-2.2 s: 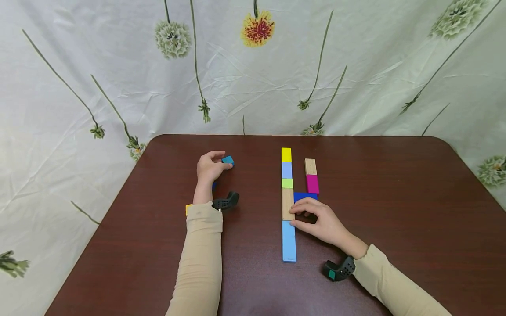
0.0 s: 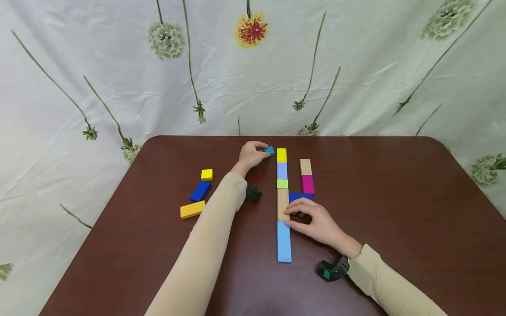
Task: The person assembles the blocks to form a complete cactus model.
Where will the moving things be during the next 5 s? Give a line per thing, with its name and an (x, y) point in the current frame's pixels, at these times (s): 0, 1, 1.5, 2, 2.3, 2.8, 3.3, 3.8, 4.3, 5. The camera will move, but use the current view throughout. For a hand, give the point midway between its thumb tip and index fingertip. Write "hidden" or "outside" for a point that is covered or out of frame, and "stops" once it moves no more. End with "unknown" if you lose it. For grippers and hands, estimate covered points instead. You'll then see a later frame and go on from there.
small teal block: (270, 152) (275, 144) (279, 143) stops
left hand: (259, 150) (264, 144) (267, 142) (270, 143) (272, 145) (273, 146) (273, 147) stops

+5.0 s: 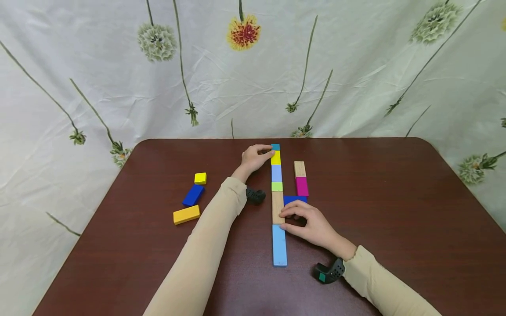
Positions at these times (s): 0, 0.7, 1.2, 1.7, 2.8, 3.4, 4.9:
dark blue rectangular block: (194, 196) (194, 196) (194, 196) (194, 196) (194, 196) (193, 194) (245, 175)
left hand: (263, 150) (257, 160) (256, 170) (245, 174) (178, 183) (185, 191) (237, 173)

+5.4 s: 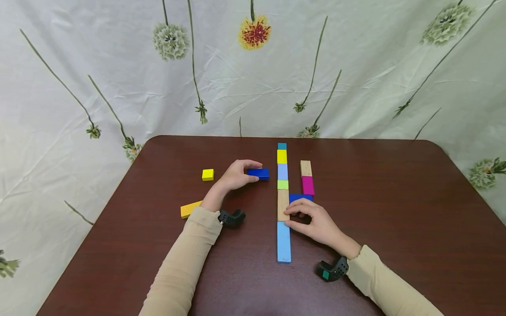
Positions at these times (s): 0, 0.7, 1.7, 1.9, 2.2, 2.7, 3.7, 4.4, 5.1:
orange rectangular block: (191, 209) (191, 209) (191, 209) (191, 209) (191, 209) (191, 209) (194, 208) (196, 207) (221, 189)
left hand: (251, 171) (255, 170) (254, 169) (254, 168) (252, 167) (237, 176) (198, 198) (197, 202) (218, 182)

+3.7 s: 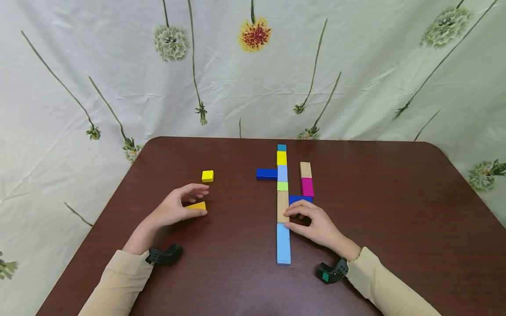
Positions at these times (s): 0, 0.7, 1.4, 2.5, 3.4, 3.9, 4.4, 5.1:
orange rectangular block: (195, 209) (196, 208) (221, 191) (237, 180) (243, 179) (244, 178) (245, 162) (252, 159)
left hand: (198, 200) (197, 203) (218, 184) (232, 172) (230, 177) (234, 174) (234, 161) (241, 157)

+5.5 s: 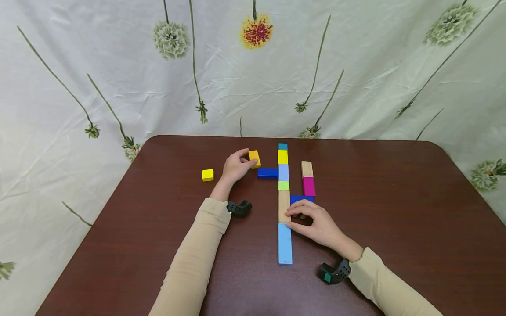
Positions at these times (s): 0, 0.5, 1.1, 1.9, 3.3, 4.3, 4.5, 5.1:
left hand: (243, 155) (246, 155) (249, 156) (249, 157) (209, 148) (191, 166) (194, 170) (201, 172)

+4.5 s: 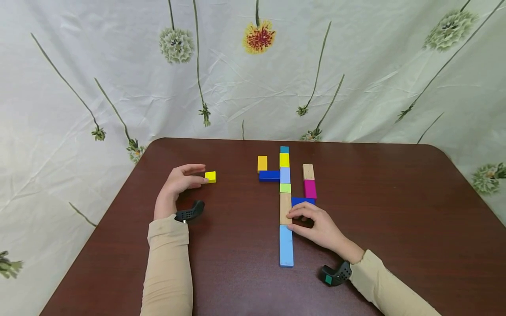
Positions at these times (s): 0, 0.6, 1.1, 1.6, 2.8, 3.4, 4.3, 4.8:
small yellow cube: (210, 177) (216, 176) (230, 169) (238, 161) (257, 150) (259, 151) stops
left hand: (197, 172) (204, 174) (218, 168) (226, 159) (246, 149) stops

